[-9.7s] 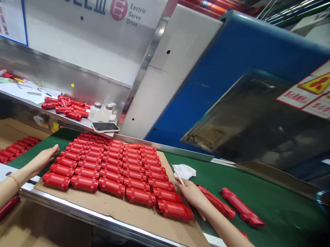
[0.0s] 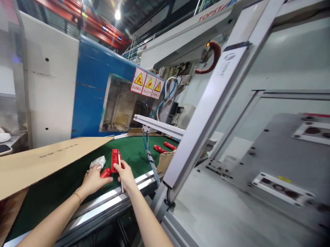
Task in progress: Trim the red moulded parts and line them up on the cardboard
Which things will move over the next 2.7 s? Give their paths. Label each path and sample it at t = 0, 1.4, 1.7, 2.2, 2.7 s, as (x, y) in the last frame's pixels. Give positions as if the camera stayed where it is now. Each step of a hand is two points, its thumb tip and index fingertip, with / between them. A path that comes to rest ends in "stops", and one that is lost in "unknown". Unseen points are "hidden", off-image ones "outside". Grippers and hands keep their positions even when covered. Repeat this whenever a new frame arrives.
trimming knife: (121, 173) (141, 181) (134, 171) (118, 162) (109, 164)
white cloth: hidden (101, 187) (102, 188) (97, 207) (91, 212)
red moulded part: hidden (105, 200) (101, 197) (83, 205) (79, 222)
red moulded part: hidden (123, 157) (118, 151) hidden hidden
red moulded part: (115, 160) (132, 166) (124, 159) (109, 153) (102, 155)
right hand: (114, 161)/(113, 162) (134, 176)/(127, 164) (122, 165)/(122, 161) (109, 154)/(108, 156) (104, 155)/(102, 156)

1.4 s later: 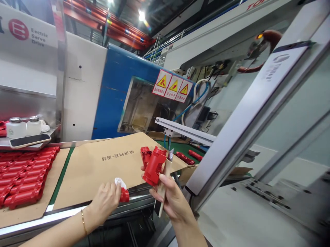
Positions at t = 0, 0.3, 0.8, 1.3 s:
trimming knife: (165, 182) (156, 172) (137, 163) (128, 164)
white cloth: (120, 183) (121, 185) (115, 200) (111, 203)
red moulded part: (123, 196) (120, 192) (103, 196) (100, 209)
red moulded part: (146, 156) (140, 151) hidden hidden
red moulded part: (155, 166) (146, 160) (129, 154) (121, 154)
left hand: (114, 193)/(120, 186) (117, 197)/(117, 188) (100, 200)/(104, 191) (90, 197)/(100, 197)
right hand: (158, 174)/(150, 164) (145, 164)/(143, 161) (128, 154)/(127, 156) (123, 154)/(121, 155)

